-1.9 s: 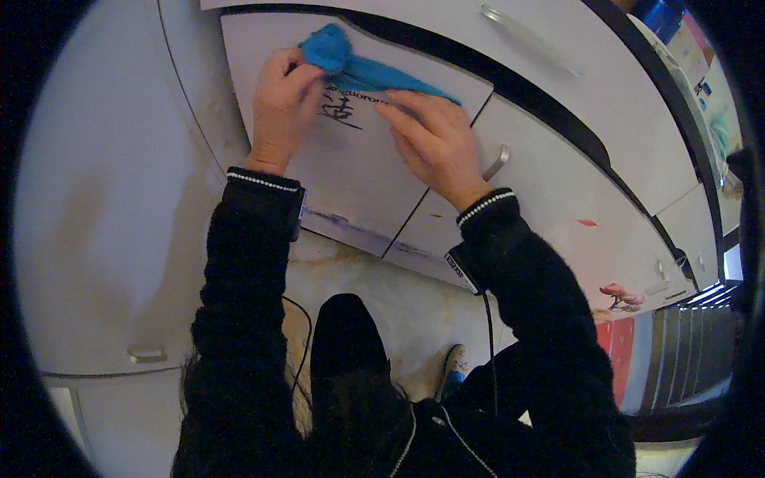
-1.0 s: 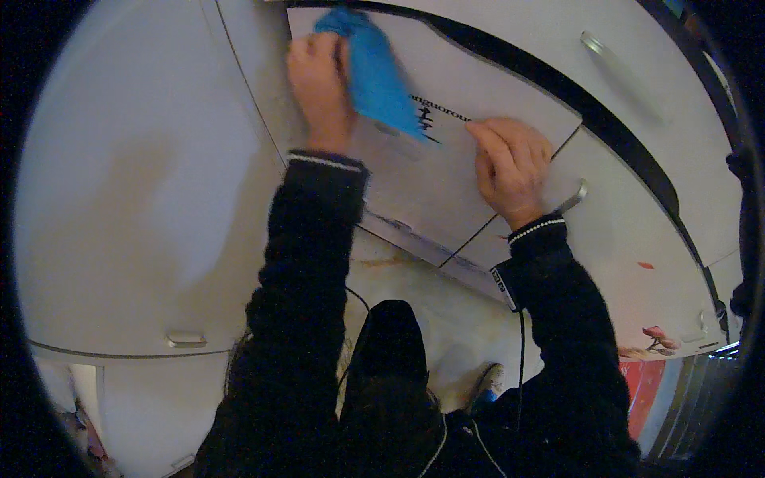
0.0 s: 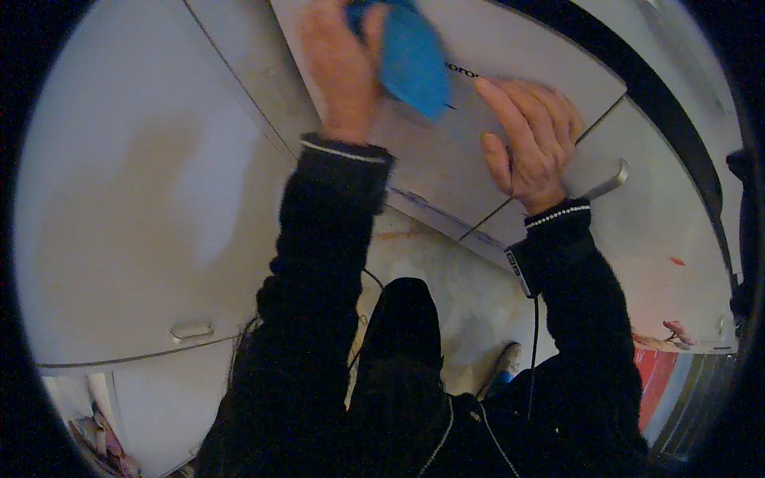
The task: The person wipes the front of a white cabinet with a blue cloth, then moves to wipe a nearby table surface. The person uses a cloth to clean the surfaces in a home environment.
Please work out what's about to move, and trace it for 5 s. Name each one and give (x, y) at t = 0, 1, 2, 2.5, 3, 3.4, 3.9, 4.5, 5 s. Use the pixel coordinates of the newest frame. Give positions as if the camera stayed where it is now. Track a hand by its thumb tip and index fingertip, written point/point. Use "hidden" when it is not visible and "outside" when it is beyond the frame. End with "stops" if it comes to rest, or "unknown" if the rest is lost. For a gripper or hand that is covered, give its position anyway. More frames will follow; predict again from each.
blue cloth: (409, 54) (380, 48) (388, 66) (462, 151) (364, 65) (478, 166) (508, 104) (531, 64) (504, 163)
left hand: (377, 4)/outside (331, 25)/(317, 15) (376, 66)/(364, 51) (464, 163)/(460, 154) (354, 67)/(342, 58) (468, 167)/(471, 155) (491, 99)/(502, 87) (515, 48)/(523, 33) (502, 181)/(508, 166)
right hand: (485, 129)/(481, 86) (498, 129)/(481, 93) (495, 126)/(503, 76) (482, 156)/(492, 108) (506, 169)/(512, 148) (522, 172)/(520, 162) (529, 171)/(526, 162) (535, 170)/(529, 166) (539, 174)/(531, 171)

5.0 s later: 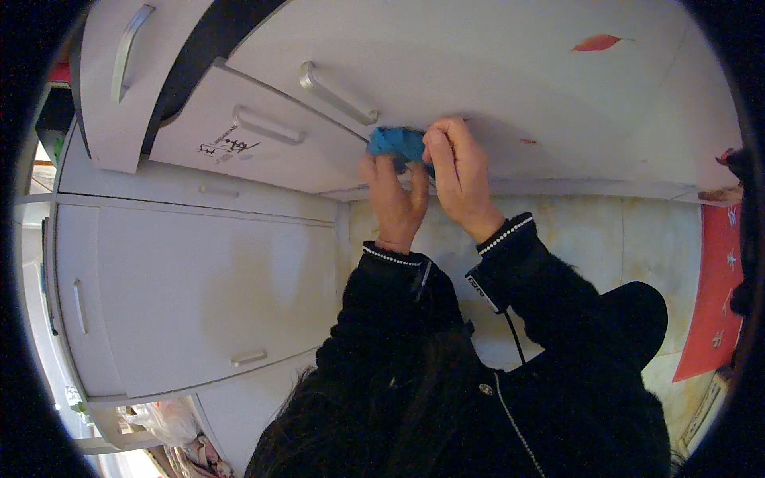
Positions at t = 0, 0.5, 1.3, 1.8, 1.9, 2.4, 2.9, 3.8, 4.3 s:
blue cloth: (400, 145) (383, 151) (459, 182) (374, 188) (356, 190) (484, 198) (410, 192) (441, 186) (609, 183)
left hand: (416, 162)/(403, 146) (372, 163)/(366, 156) (465, 174)/(470, 174) (388, 188)/(382, 181) (370, 186)/(364, 180) (497, 195)/(499, 187) (413, 186)/(418, 184) (448, 194)/(445, 181) (473, 243)/(481, 235)
right hand: (430, 135)/(426, 135) (414, 166)/(414, 152) (475, 185)/(474, 182) (487, 185)/(482, 191) (487, 184)/(482, 190) (510, 184)/(495, 188) (474, 194)/(466, 194) (455, 175)/(449, 180) (607, 166)/(613, 162)

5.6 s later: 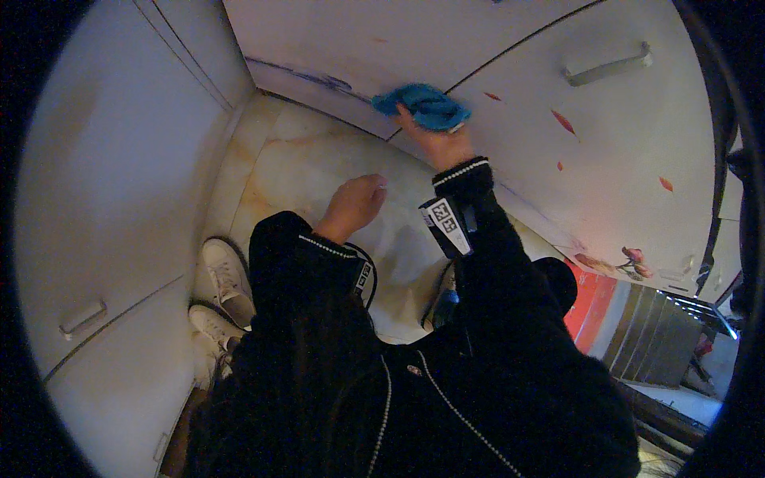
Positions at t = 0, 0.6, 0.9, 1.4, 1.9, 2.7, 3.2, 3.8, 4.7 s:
blue cloth: (424, 105) (527, 55) (625, 49) (463, 96) outside outside hidden hidden (255, 20)
left hand: (380, 189)/(381, 184) (401, 124)/(407, 90) (569, 57)/(617, 38) (448, 102)/(448, 81) outside outside unknown
right hand: (402, 114)/(402, 107) (548, 57)/(512, 33) (601, 47)/(564, 10) (462, 90)/(432, 86) outside (416, 9)/outside (392, 2)/outside (404, 18)/outside (390, 76)/(386, 64)

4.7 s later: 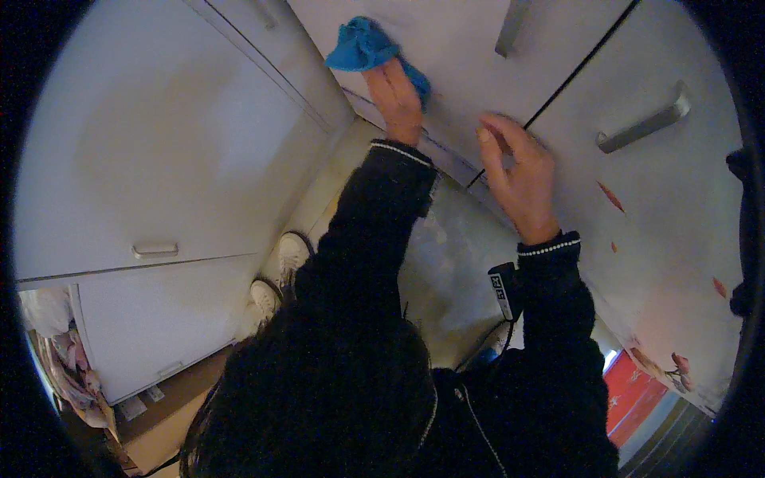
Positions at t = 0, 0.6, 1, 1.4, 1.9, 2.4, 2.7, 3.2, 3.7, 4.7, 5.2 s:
blue cloth: (367, 50) (408, 149) (81, 144) hidden hidden (121, 2) (81, 177) (252, 84) (38, 202) (38, 225) (292, 76)
left hand: (388, 58)/(373, 38) (415, 135)/(422, 130) (80, 169)/(65, 146) unknown
right hand: (489, 133)/(486, 120) (471, 133)/(466, 120) (479, 132)/(475, 117) (478, 129)/(475, 114) (472, 127)/(469, 112) (470, 128)/(469, 113) (473, 129)/(472, 114) (488, 127)/(487, 117) (536, 123)/(536, 116) (205, 33)/outside (317, 97)/(319, 85)

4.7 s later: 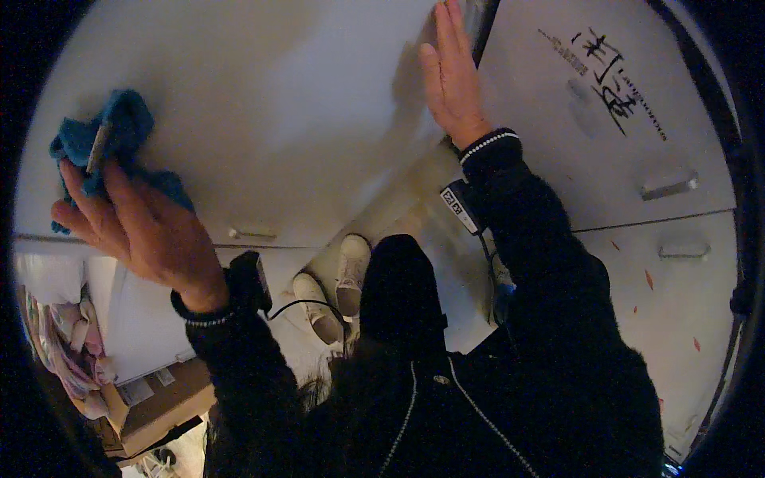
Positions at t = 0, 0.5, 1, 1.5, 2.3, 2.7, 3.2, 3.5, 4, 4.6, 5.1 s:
blue cloth: (114, 149) (430, 102) (411, 161) (383, 154) outside hidden hidden hidden hidden hidden hidden
left hand: (130, 164)/(124, 135) (423, 128)/(429, 110) (407, 176)/(413, 161) (370, 173)/(377, 156) outside unknown
right hand: (428, 43)/(445, 6) (440, 127)/(437, 114) (428, 169)/(424, 169) (421, 138)/(415, 139) (425, 99)/(439, 62) (423, 104)/(434, 69) (426, 102)/(442, 65) (425, 100)/(441, 64) stops

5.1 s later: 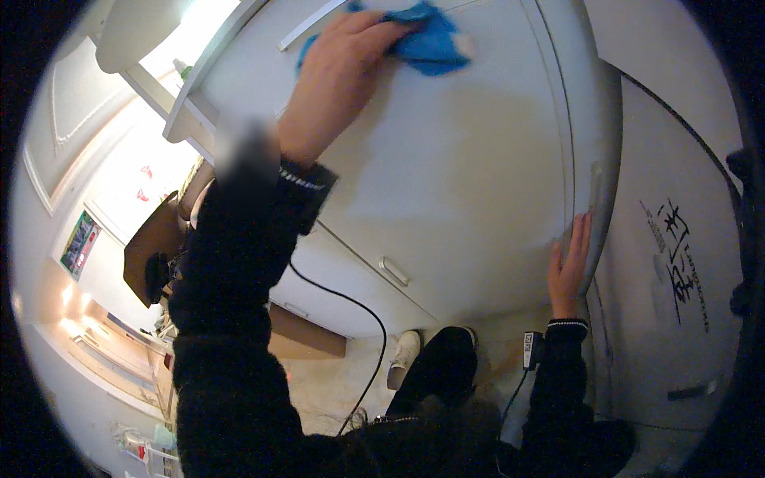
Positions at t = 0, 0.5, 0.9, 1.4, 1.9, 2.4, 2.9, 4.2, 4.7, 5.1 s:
blue cloth: (416, 38) (328, 134) (498, 135) (378, 165) (448, 218) (332, 260) (277, 275) (289, 309) (279, 295) (346, 327)
left hand: (377, 55)/(398, 31) (311, 152)/(310, 134) (475, 152)/(482, 141) (383, 185)/(380, 168) (430, 238)/(430, 232) (328, 262)/(318, 248) (288, 278)/(278, 271) (299, 303)/(293, 304) (294, 294)/(283, 290) (347, 321)/(348, 322)
right hand: (560, 241)/(581, 215) (561, 242)/(581, 214) (558, 243)/(579, 216) (565, 243)/(582, 218) (567, 244)/(579, 221) (400, 270)/(388, 250) (318, 244)/(299, 237) (334, 244)/(317, 247) stops

